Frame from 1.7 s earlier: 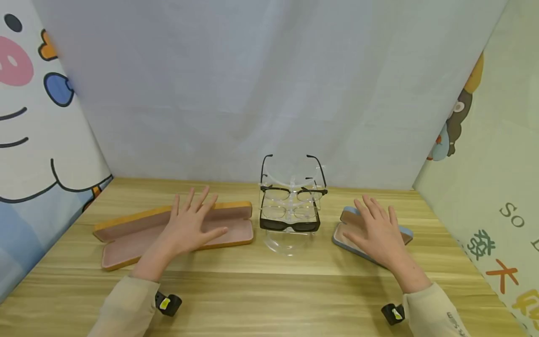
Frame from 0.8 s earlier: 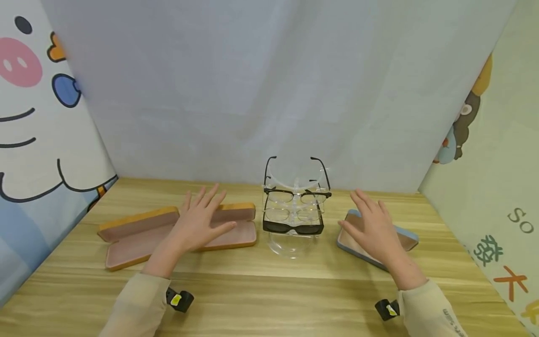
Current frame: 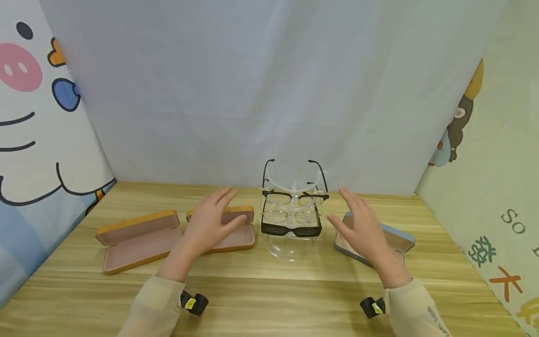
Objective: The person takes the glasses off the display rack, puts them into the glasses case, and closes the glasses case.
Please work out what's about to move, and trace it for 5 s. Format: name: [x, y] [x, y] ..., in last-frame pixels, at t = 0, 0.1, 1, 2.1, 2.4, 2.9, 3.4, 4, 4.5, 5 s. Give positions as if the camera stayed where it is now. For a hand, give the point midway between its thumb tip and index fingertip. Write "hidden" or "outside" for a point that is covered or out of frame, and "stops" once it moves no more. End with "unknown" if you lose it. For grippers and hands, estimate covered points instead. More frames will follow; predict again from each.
left hand: [241, 201] [243, 202] [260, 194] [268, 190] [267, 190] [268, 191] [268, 195] stops
right hand: [327, 200] [327, 199] [318, 195] [314, 194] [314, 194] [315, 194] [318, 195] [320, 201] stops

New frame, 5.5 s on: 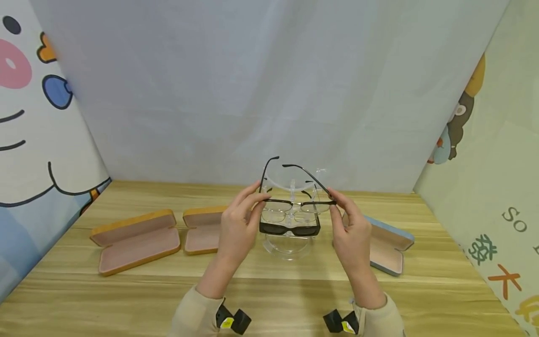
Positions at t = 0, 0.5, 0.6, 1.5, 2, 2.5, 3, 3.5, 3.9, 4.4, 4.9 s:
black-rimmed glasses: [297, 203] [298, 203] [298, 203] [297, 203] [296, 203] [296, 204] [296, 203] [301, 204] [302, 203] [302, 204] [314, 210]
left hand: [265, 197] [266, 197] [265, 196] [265, 195] [265, 196] [264, 196] [265, 197] [269, 199] [270, 199] [269, 199] [279, 202]
right hand: [324, 196] [323, 197] [323, 198] [322, 200] [321, 201] [320, 201] [320, 200] [325, 200] [325, 199] [326, 199] [335, 208]

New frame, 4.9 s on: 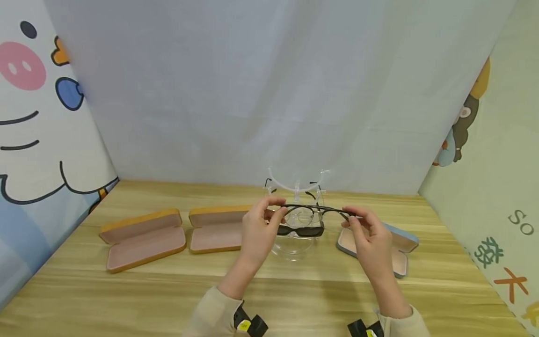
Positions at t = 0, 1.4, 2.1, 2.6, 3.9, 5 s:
black-rimmed glasses: [318, 211] [356, 223] [374, 230] [382, 234] [378, 242] [375, 246]
left hand: [283, 202] [320, 211] [337, 217] [345, 219] [346, 229] [345, 234]
right hand: [340, 209] [375, 222] [393, 231] [399, 236] [393, 244] [388, 249]

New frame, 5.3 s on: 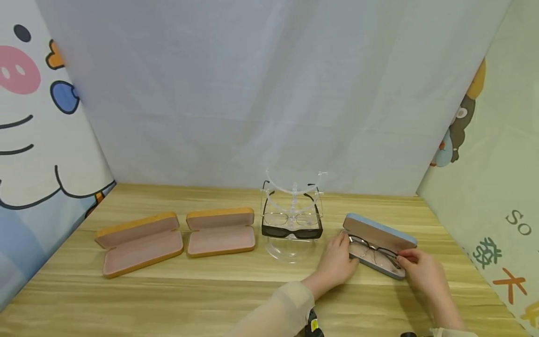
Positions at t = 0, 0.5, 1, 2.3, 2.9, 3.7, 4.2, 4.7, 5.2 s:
left hand: [343, 240] [345, 242] [343, 233] [348, 220] [347, 221] [346, 223] [345, 224] stops
right hand: [387, 250] [394, 250] [406, 237] [400, 240] [400, 242] [397, 242] [396, 243] stops

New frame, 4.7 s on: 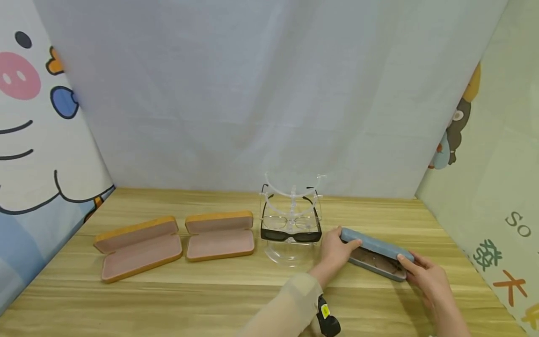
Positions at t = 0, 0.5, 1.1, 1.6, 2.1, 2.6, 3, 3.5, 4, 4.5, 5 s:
left hand: [343, 228] [345, 231] [340, 234] [336, 236] [334, 246] [326, 250] [313, 245] [290, 232] [269, 213] [265, 210] [264, 214]
right hand: [392, 246] [392, 248] [390, 252] [389, 251] [383, 247] [364, 238] [346, 232] [328, 225] [316, 218] [309, 214] [308, 216]

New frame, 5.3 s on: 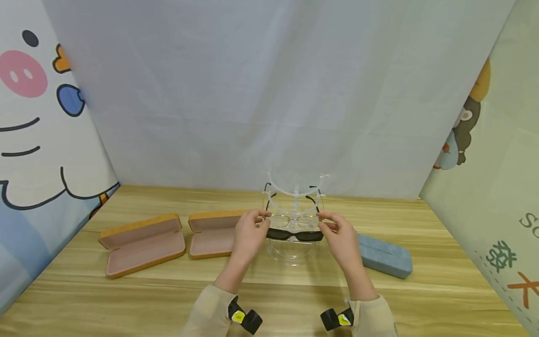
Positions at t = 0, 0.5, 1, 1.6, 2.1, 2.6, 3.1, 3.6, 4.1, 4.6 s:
thin gold wire-frame glasses: [294, 217] [295, 218] [296, 213] [299, 208] stops
left hand: [267, 214] [267, 213] [268, 207] [267, 201] stops
right hand: [312, 216] [314, 216] [318, 210] [322, 204] [325, 202] [328, 201] [334, 201] [336, 202] [333, 204] [331, 204]

